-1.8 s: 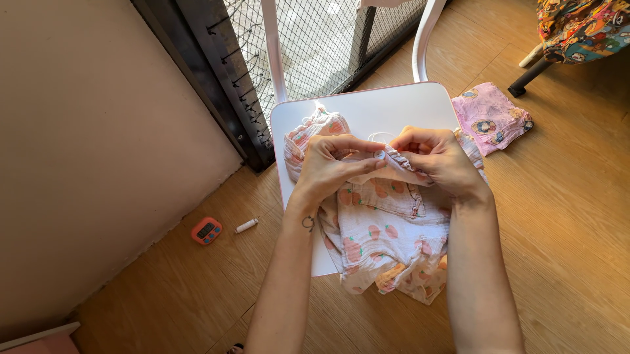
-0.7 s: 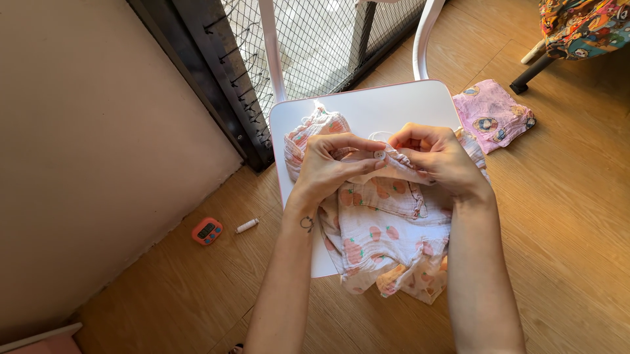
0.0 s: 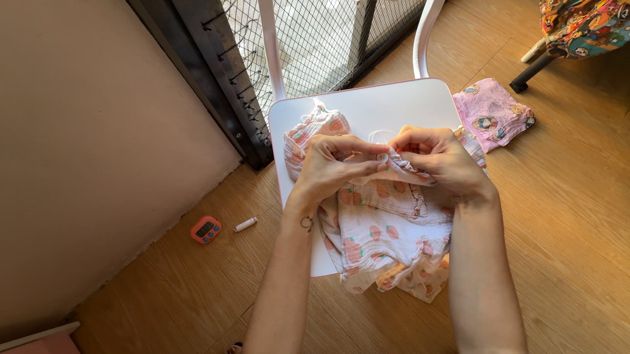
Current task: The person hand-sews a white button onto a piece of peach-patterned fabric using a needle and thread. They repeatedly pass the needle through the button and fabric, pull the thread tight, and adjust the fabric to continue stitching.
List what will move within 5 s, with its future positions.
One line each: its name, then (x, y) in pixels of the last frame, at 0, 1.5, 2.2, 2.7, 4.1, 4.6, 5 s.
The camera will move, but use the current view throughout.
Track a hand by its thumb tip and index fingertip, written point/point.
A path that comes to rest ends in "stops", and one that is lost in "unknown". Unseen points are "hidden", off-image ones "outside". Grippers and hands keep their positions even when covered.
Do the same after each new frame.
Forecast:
left hand: (384, 168)/(385, 147) (379, 162)/(375, 159) (381, 159)/(377, 165) (375, 160)/(378, 160) (375, 162)/(379, 156) (374, 153)/(371, 140) (377, 167)/(378, 151)

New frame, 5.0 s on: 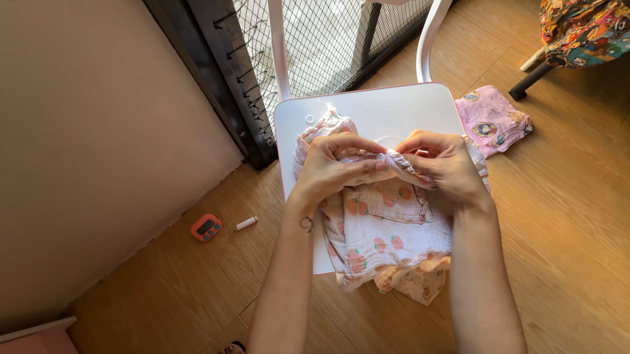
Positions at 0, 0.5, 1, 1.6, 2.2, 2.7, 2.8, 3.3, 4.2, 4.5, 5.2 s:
peach-patterned fabric garment: (386, 217) (389, 217) (386, 217) (388, 217) (389, 217) (390, 218) (389, 218) (388, 219) (390, 205) stops
needle with white thread: (393, 145) (399, 144) (391, 140) (392, 141) (390, 140) (387, 146) (386, 147) (393, 142) (535, 131) (601, 126) (377, 125)
left hand: (383, 165)/(383, 149) (382, 164)/(376, 129) (371, 151)/(370, 143) (369, 154)/(373, 153) (367, 156)/(373, 154) (374, 156)/(380, 149) (374, 153)/(379, 145) (378, 148)/(363, 135) (373, 147)/(372, 137) (376, 148)/(374, 134) (379, 147)/(362, 122)
right hand: (402, 155)/(397, 152) (412, 146)/(407, 145) (412, 145)/(410, 140) (416, 147)/(403, 138) (410, 142)/(399, 136) (401, 154)/(394, 145) (401, 159)/(392, 149) (401, 152)/(406, 133) (587, 92)/(578, 97) (617, 107)/(620, 107) (386, 121)/(393, 119)

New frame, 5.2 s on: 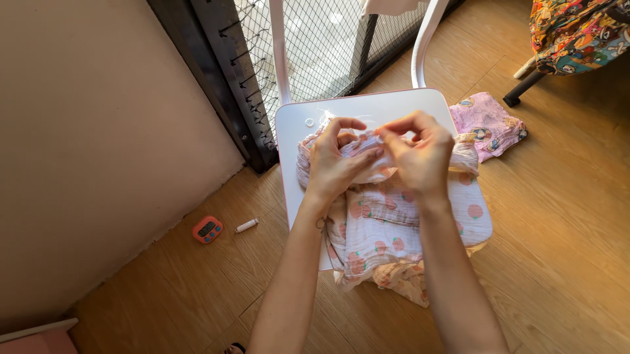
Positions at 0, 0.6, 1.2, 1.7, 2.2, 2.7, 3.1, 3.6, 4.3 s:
needle with white thread: (375, 132) (470, 82) (450, 88) (439, 76) (446, 70) (481, 54) (500, 77) (395, 137) (393, 139)
left hand: (377, 152)/(361, 129) (374, 145)/(354, 124) (382, 144)/(387, 137) (394, 151)/(387, 140) (393, 153)/(393, 142) (390, 153)/(385, 135) (389, 155)/(384, 138) (378, 144)/(367, 122) (377, 143)/(366, 123)
right hand: (384, 128)/(390, 126) (478, 74)/(484, 80) (454, 79)/(469, 80) (447, 89)/(461, 85) (459, 78)/(470, 82) (488, 50)/(496, 52) (509, 80)/(516, 72) (403, 138)/(404, 130) (399, 141)/(401, 135)

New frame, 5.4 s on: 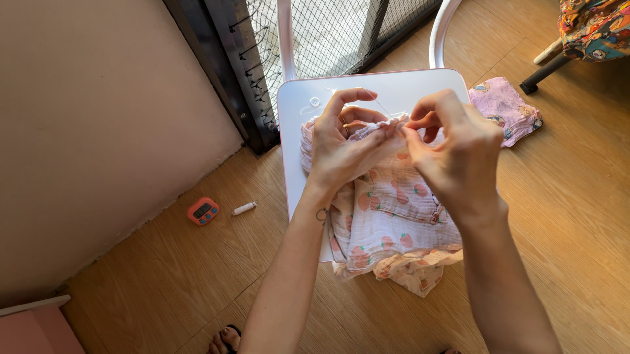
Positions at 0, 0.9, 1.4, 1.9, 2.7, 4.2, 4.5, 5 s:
white button: (400, 129) (398, 140) (399, 138) (397, 139) (397, 137) (401, 151) (402, 150) (407, 147)
needle with white thread: (403, 125) (390, 125) (406, 99) (536, 62) (385, 115) (378, 114) (379, 111) (382, 107)
left hand: (391, 127)/(373, 94) (388, 137)/(353, 60) (389, 138)/(370, 79) (387, 142)/(372, 130) (388, 140)/(367, 104) (392, 148)/(392, 155) (394, 143)/(395, 151) (393, 143)/(398, 149)
right hand: (408, 125)/(418, 114) (399, 126)/(389, 137) (414, 86)/(411, 95) outside (393, 113)/(390, 125) (412, 83)/(417, 93) (396, 110)/(439, 117) (408, 105)/(424, 111)

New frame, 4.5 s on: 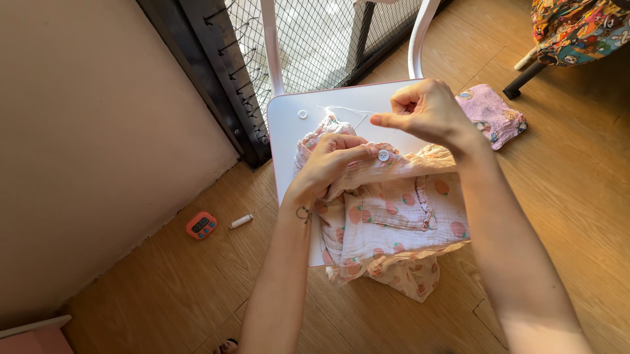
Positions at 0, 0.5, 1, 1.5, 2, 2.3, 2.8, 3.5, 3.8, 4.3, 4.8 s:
white button: (384, 155) (389, 153) (382, 148) (380, 144) (378, 158) (376, 166) (376, 166) (376, 166) (376, 166) (383, 157) (381, 149)
needle with white thread: (361, 120) (364, 116) (360, 116) (361, 120) (366, 124) (370, 127) (376, 132) (354, 108) (363, 112) (453, 48) (421, 91)
left hand: (376, 149)/(378, 157) (375, 149)/(380, 154) (370, 145)/(373, 152) (369, 141)/(377, 147) (364, 131)/(366, 139) (375, 125)/(382, 130) (367, 127)/(374, 126) (357, 122)/(362, 119) (364, 126)/(367, 123) (380, 153)/(360, 120) (366, 143)/(367, 141)
right hand: (377, 118)/(416, 123) (388, 113)/(403, 118) (384, 104)/(397, 112) (388, 94)/(406, 108) (517, 80)/(512, 90) (461, 90)/(445, 108) (374, 145)/(376, 164) (415, 117)/(409, 105) (371, 120)/(369, 111) (481, 31)/(483, 29) (442, 92)/(443, 89)

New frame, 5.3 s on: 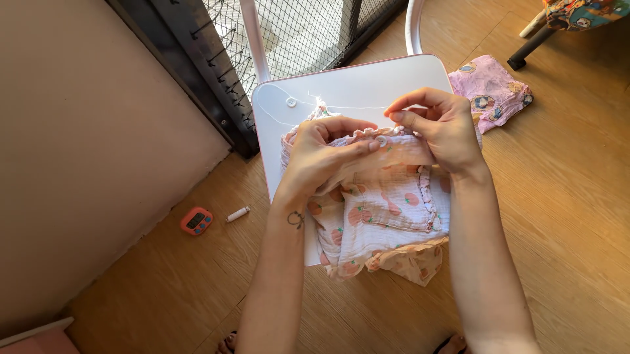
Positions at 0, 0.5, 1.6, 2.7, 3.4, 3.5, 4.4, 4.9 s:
white button: (381, 142) (377, 139) (374, 134) (376, 134) (370, 127) (370, 127) (364, 131) hidden
needle with white thread: (387, 115) (387, 125) (388, 124) (384, 125) (372, 125) (377, 125) (510, 66) hidden
left hand: (374, 146)/(373, 130) (371, 142)/(368, 131) (367, 134)/(365, 122) (373, 143)/(374, 124) (372, 137)/(368, 117) (373, 138)/(367, 116) (365, 136)/(358, 122) (364, 135)/(357, 123)
right hand: (396, 114)/(395, 108) (400, 125)/(397, 119) (396, 137)/(390, 128) (394, 137)/(387, 129) (399, 126)/(404, 106) (390, 133)/(393, 115) (506, 76)/(499, 83) unknown

